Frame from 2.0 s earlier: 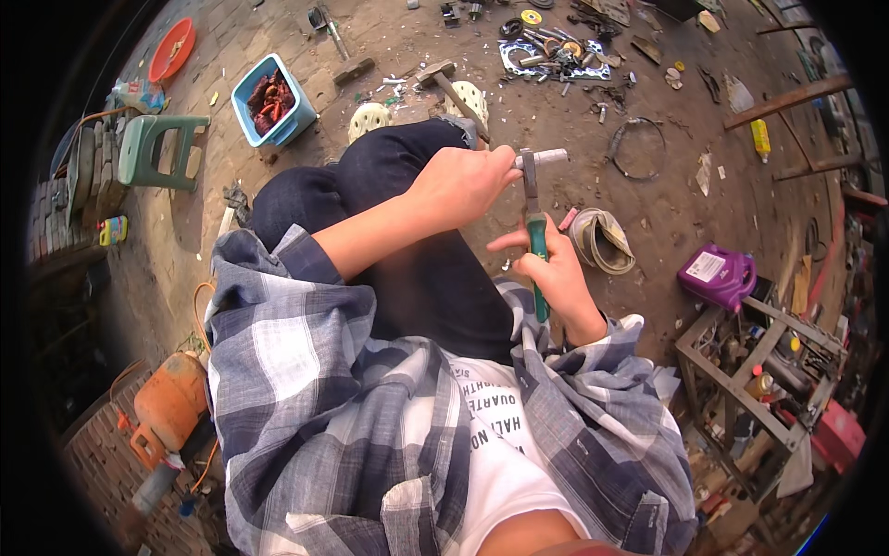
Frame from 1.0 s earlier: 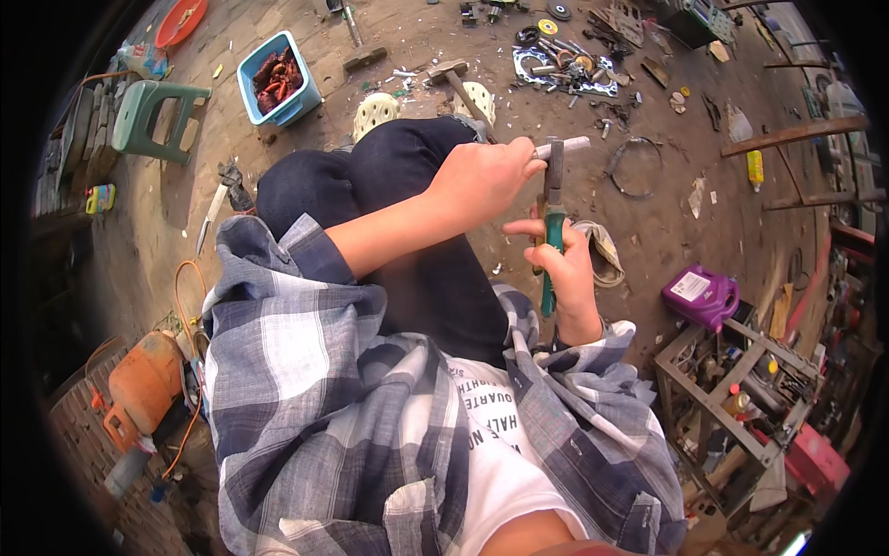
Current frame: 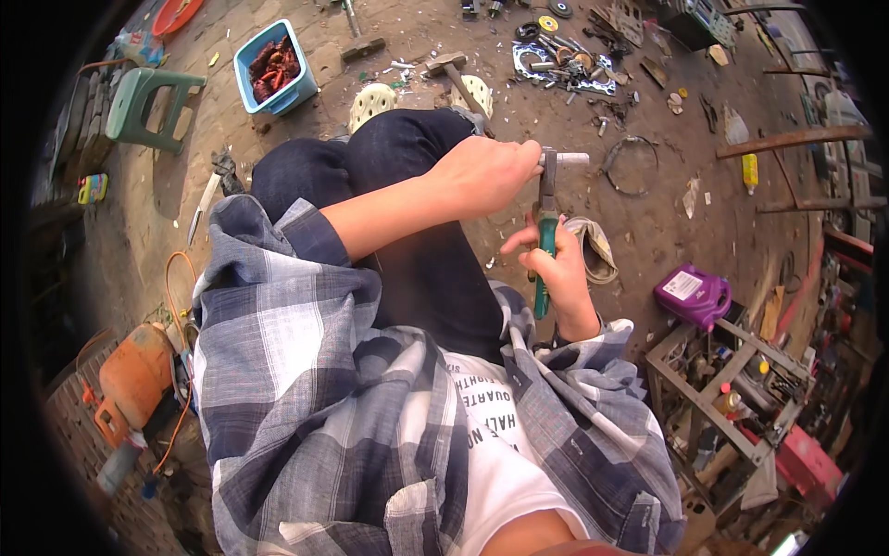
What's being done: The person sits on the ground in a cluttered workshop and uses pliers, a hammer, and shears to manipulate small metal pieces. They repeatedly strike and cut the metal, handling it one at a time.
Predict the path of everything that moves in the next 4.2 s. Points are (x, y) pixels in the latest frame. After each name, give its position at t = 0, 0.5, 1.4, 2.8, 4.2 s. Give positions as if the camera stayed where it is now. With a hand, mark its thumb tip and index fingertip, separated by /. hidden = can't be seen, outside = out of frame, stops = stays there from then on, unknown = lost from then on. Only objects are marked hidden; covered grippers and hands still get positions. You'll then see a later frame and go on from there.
green and yellow pliers: (546, 220) (549, 225) (572, 230) (580, 220) (545, 228)
silver metal tube: (556, 158) (564, 165) (564, 165) (557, 159) (542, 172)
left hand: (532, 174)/(514, 164) (541, 182)/(521, 172) (539, 180)/(516, 166) (539, 172)/(541, 161) (526, 183)/(513, 180)
right hand: (527, 263)/(511, 251) (524, 267)/(506, 247) (556, 279)/(532, 251) (569, 261)/(547, 234) (530, 260)/(527, 237)

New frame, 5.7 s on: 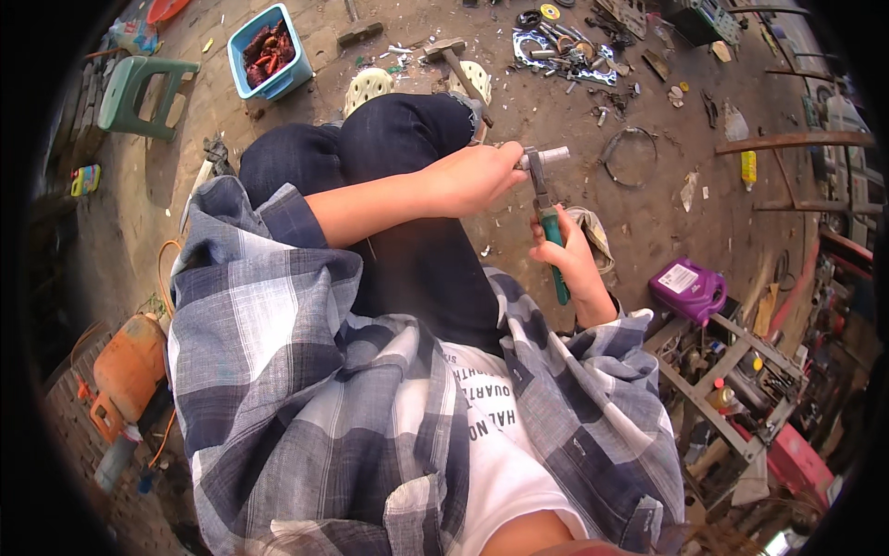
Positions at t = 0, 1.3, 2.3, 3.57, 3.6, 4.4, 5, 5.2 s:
green and yellow pliers: (546, 214) (554, 217) (580, 214) (551, 217) (554, 218) (641, 208) (598, 227) (586, 225)
silver metal tube: (535, 160) (525, 167) (545, 156) (552, 155) (556, 156) (510, 228) (520, 138) (528, 146)
left hand: (518, 181)/(505, 168) (513, 179)/(500, 174) (520, 173)/(503, 162) (542, 171)/(518, 167) (542, 172)/(519, 168) (487, 237)/(474, 226) (509, 155)/(506, 169) (517, 161)/(519, 168)
right hand: (535, 250)/(533, 220) (546, 243)/(535, 246) (565, 253)/(553, 254) (536, 259)/(527, 255) (537, 260)/(527, 255) (645, 198)/(640, 187) (584, 266)/(571, 263) (597, 273)/(580, 277)

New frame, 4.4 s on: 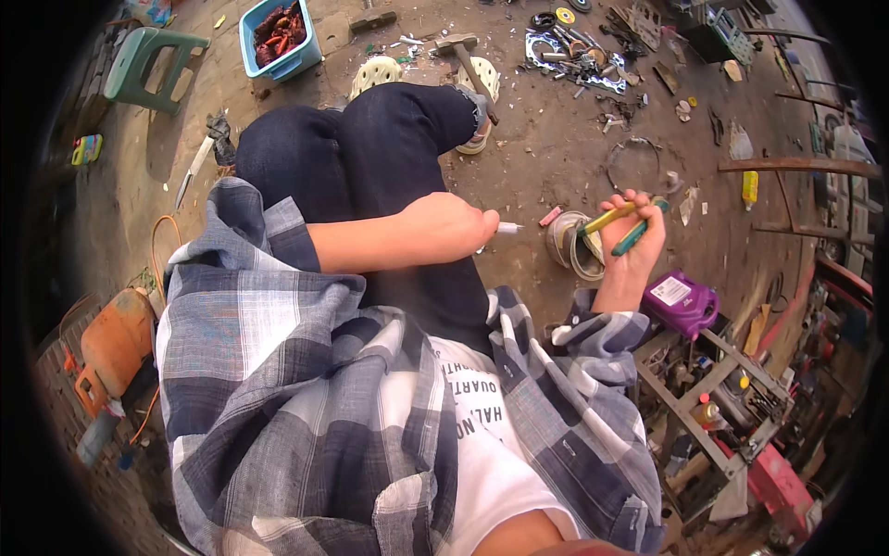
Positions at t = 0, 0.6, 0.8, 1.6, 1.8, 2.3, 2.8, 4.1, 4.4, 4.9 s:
green and yellow pliers: (636, 217) (592, 233) (581, 231) (474, 85) (454, 83) (445, 114) (462, 89) hidden hidden hidden
silver metal tube: (504, 228) (531, 139) (538, 147) (301, 8) (326, 25) (351, 23) (377, 62) (418, 80) (407, 92) (404, 92)
left hand: (480, 236)/(468, 224) (508, 155)/(504, 169) (516, 162)/(518, 169) (309, 36)/(324, 27) (336, 47)/(347, 39) (359, 49)/(371, 47) (383, 81)/(388, 84) (415, 75)/(413, 70) (366, 57)/(376, 56) (362, 63)/(371, 61)
right hand: (641, 208)/(637, 196) (576, 271)/(563, 268) (588, 279)/(571, 282) (478, 104)/(487, 102) (468, 99)/(475, 94) (454, 125)/(460, 119) (468, 99)/(468, 103) (430, 102)/(429, 89) (423, 105)/(422, 93) (467, 66)/(471, 63)

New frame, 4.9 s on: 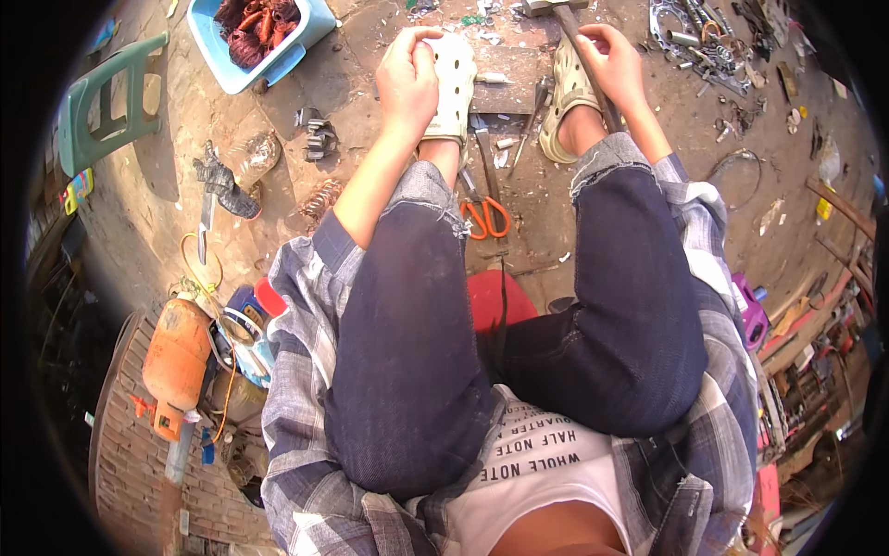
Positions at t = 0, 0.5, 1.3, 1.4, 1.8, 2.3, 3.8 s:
wooden-handled hammer: (571, 28) (570, 29) (578, 5) (588, 9) (567, 10) (563, 15) (324, 64)
brown-handled screwdriver: (536, 108) (536, 108) (526, 144) (529, 142) (545, 133) (445, 60) (367, 87)
left hand: (420, 42)/(435, 35) (550, 84)/(551, 78) (548, 87)/(547, 83) (549, 87)/(549, 82) (543, 122)/(542, 109) (436, 56)/(415, 46) (433, 57)/(434, 59)
right hand: (579, 39)/(582, 31) (586, 90)/(607, 96) (602, 6)/(579, 20) (599, 3)/(578, 15) (575, 11)/(559, 24) (559, 21)/(549, 32) (437, 72)/(478, 45)

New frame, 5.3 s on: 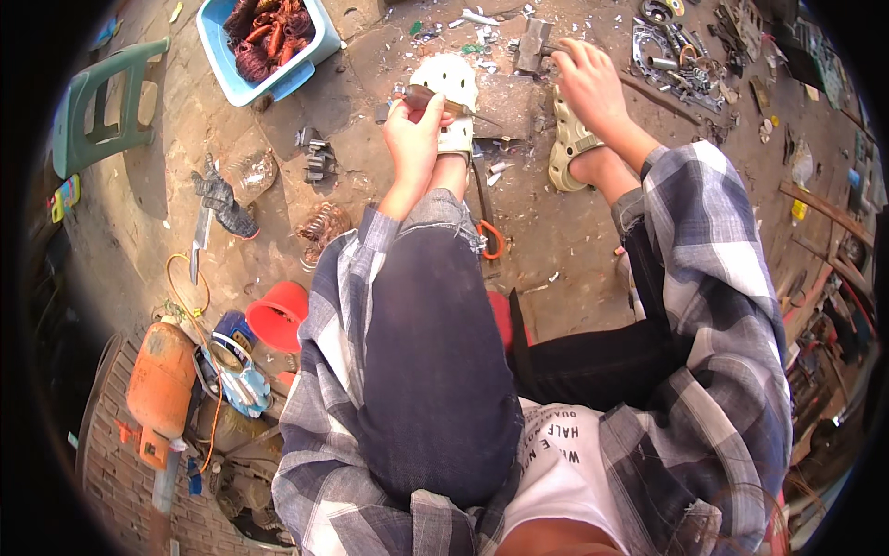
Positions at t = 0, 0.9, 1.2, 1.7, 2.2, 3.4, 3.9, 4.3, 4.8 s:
silver metal tube: hidden (506, 154) (493, 160) (503, 112) (485, 110) (492, 98) stops
wooden-handled hammer: (558, 53) (573, 45) (573, 45) (573, 45) (573, 45) (569, 47) (563, 46) (562, 43) (534, 56)
brown-handled screwdriver: (442, 106) (424, 108) (421, 110) (412, 113) (407, 110) (432, 94) (427, 102) (430, 105) (428, 109)
left hand: (438, 99)/(436, 100) (414, 106)/(415, 100) (407, 109)/(409, 104) (399, 113)/(397, 103) (395, 112)/(393, 102) (440, 85)/(435, 88) (437, 93)/(431, 96) (444, 100)/(434, 101) (441, 103)/(433, 101)
right hand: (558, 69)/(564, 56) (493, 164)/(509, 155) (494, 172)/(505, 168) (505, 118)/(513, 113) (488, 124)/(498, 105) (569, 50)/(582, 35) (574, 56)/(586, 53) (572, 53)/(598, 57) (560, 83)/(590, 108)

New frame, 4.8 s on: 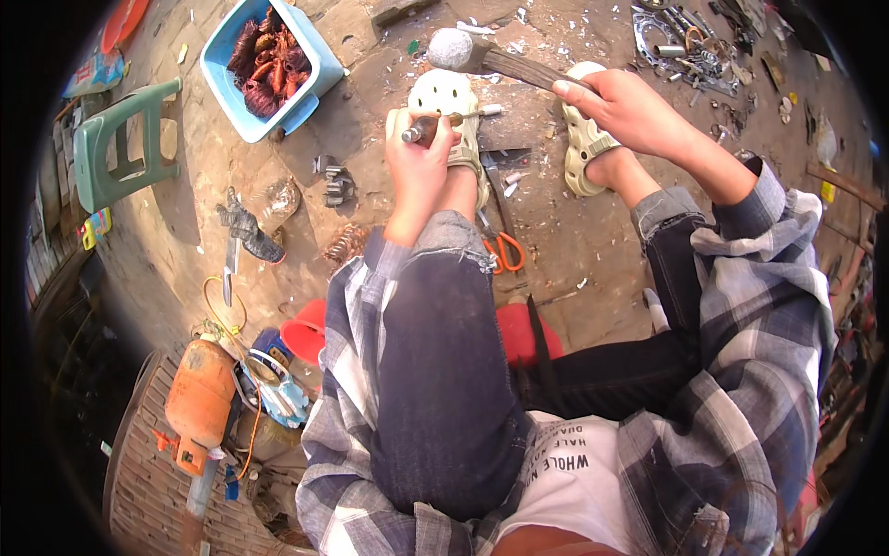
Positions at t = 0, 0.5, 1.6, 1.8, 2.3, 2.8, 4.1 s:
wooden-handled hammer: (514, 67) (393, 190) (358, 248) (364, 242) (493, 163) (523, 206) (527, 207)
brown-handled screwdriver: (432, 128) (434, 124) (378, 43) (370, 32) (370, 35) (332, 57) (434, 128)
left hand: (444, 120)/(436, 119) (447, 118)/(435, 122) (448, 109)/(436, 122) (405, 86)/(390, 82) (409, 45)/(412, 34) (358, 36)/(333, 38) (445, 119)/(429, 116)
right hand: (555, 89)/(594, 110) (471, 213)/(516, 207) (431, 262)/(476, 256) (436, 262)/(476, 263) (530, 212)/(543, 244) (546, 251)/(554, 277) (547, 254)/(557, 274)

